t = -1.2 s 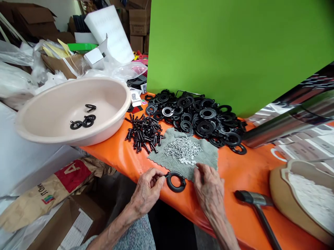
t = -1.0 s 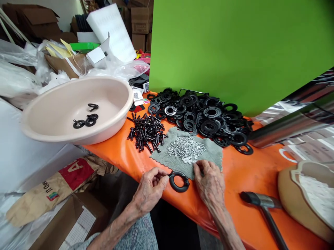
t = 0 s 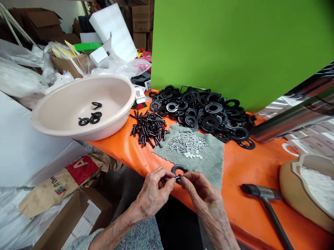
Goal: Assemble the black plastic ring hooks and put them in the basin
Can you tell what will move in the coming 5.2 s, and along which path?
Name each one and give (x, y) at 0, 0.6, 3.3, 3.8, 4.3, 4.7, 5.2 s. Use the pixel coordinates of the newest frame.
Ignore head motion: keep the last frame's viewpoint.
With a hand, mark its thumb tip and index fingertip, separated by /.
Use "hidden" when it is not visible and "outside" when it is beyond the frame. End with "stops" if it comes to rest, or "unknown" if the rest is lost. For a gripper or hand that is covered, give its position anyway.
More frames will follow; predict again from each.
black plastic ring: (180, 172) (182, 174) (179, 180) stops
black plastic eye pin: (176, 178) (196, 191) hidden hidden (180, 178) (181, 177) (178, 175)
black-handled hammer: (266, 202) (266, 202) hidden hidden (253, 191) stops
left hand: (174, 179)/(177, 182) (184, 179)/(183, 174) (178, 177)/(181, 184) (177, 178)/(180, 184) (177, 178)/(181, 182) (177, 178)/(181, 182) (175, 174)/(176, 178)
right hand: (182, 178)/(181, 180) (204, 191)/(203, 194) unknown

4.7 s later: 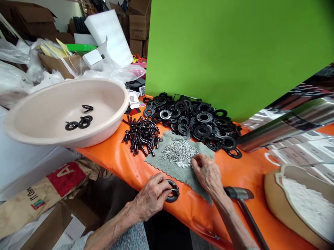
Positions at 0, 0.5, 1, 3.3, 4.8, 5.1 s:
black plastic ring: (171, 191) (170, 191) (170, 189) (154, 222) (162, 226) (162, 201)
black plastic eye pin: (172, 189) (170, 187) (169, 183) hidden hidden (160, 194)
left hand: (169, 189)/(173, 194) (167, 187)/(168, 191) (168, 186)/(167, 190) (145, 220)/(152, 224) (159, 218)/(161, 222) (161, 193)/(160, 197)
right hand: (193, 160)/(193, 162) (194, 175)/(196, 180) (188, 178)/(191, 185) (153, 241)/(155, 208) (171, 226)/(167, 207) (189, 171)/(185, 168)

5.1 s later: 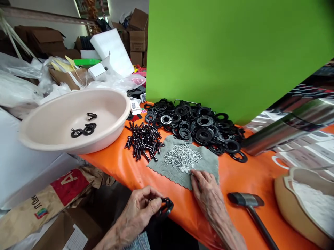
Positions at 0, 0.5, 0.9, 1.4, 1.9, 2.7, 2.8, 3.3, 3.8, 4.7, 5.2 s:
black plastic ring: (165, 207) (162, 198) (166, 204) (165, 234) outside (153, 249) (153, 238) (157, 225) (156, 232) (155, 240) (158, 231)
black plastic eye pin: (163, 200) (161, 192) hidden hidden hidden hidden hidden (155, 215) (154, 222) hidden hidden
small silver rivet: hidden hidden hidden hidden hidden hidden hidden (189, 175) (183, 190) (162, 238) (165, 227)
left hand: (164, 198)/(163, 203) (165, 187)/(162, 194) (165, 192)/(164, 197) (163, 225)/(161, 226) outside (152, 236)/(153, 239) (151, 227)/(151, 230) (152, 213)/(155, 217) (153, 219)/(154, 226) (152, 227)/(156, 233) (155, 222)/(161, 227)
right hand: (193, 176)/(189, 173) (190, 174)/(189, 176) (170, 220)/(173, 192) (165, 249)/(167, 215) outside/(168, 241) unknown

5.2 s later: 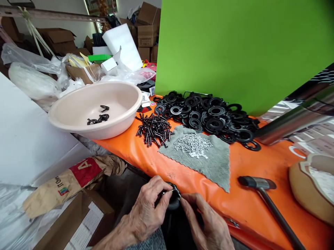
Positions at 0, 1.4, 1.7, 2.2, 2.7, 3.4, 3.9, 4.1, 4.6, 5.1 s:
black plastic ring: (173, 199) (172, 196) (172, 196) (166, 190) (168, 196) (168, 200) (168, 206) (168, 205) (174, 205) (173, 196)
black plastic eye pin: hidden hidden hidden hidden hidden (166, 192) (163, 197) (162, 198) (174, 197) (175, 189)
small silver rivet: hidden (202, 162) (202, 162) (202, 162) (192, 173) (173, 193) (172, 199) (171, 200) hidden hidden
left hand: (170, 192)/(175, 196) (169, 189)/(169, 194) (168, 190)/(171, 197) (167, 183)/(166, 190) (170, 190)/(167, 193) (166, 194)/(168, 196) (165, 197)/(168, 202) (166, 199)/(169, 203) (170, 197)/(173, 201) (173, 189)/(175, 193)

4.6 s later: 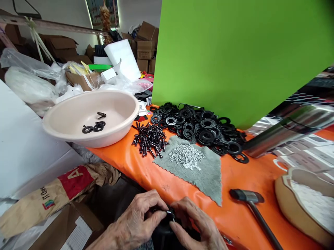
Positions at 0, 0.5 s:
black plastic ring: (167, 221) (166, 211)
black plastic eye pin: (167, 212) (168, 204)
left hand: (164, 212)/(166, 217) (166, 204)/(168, 208)

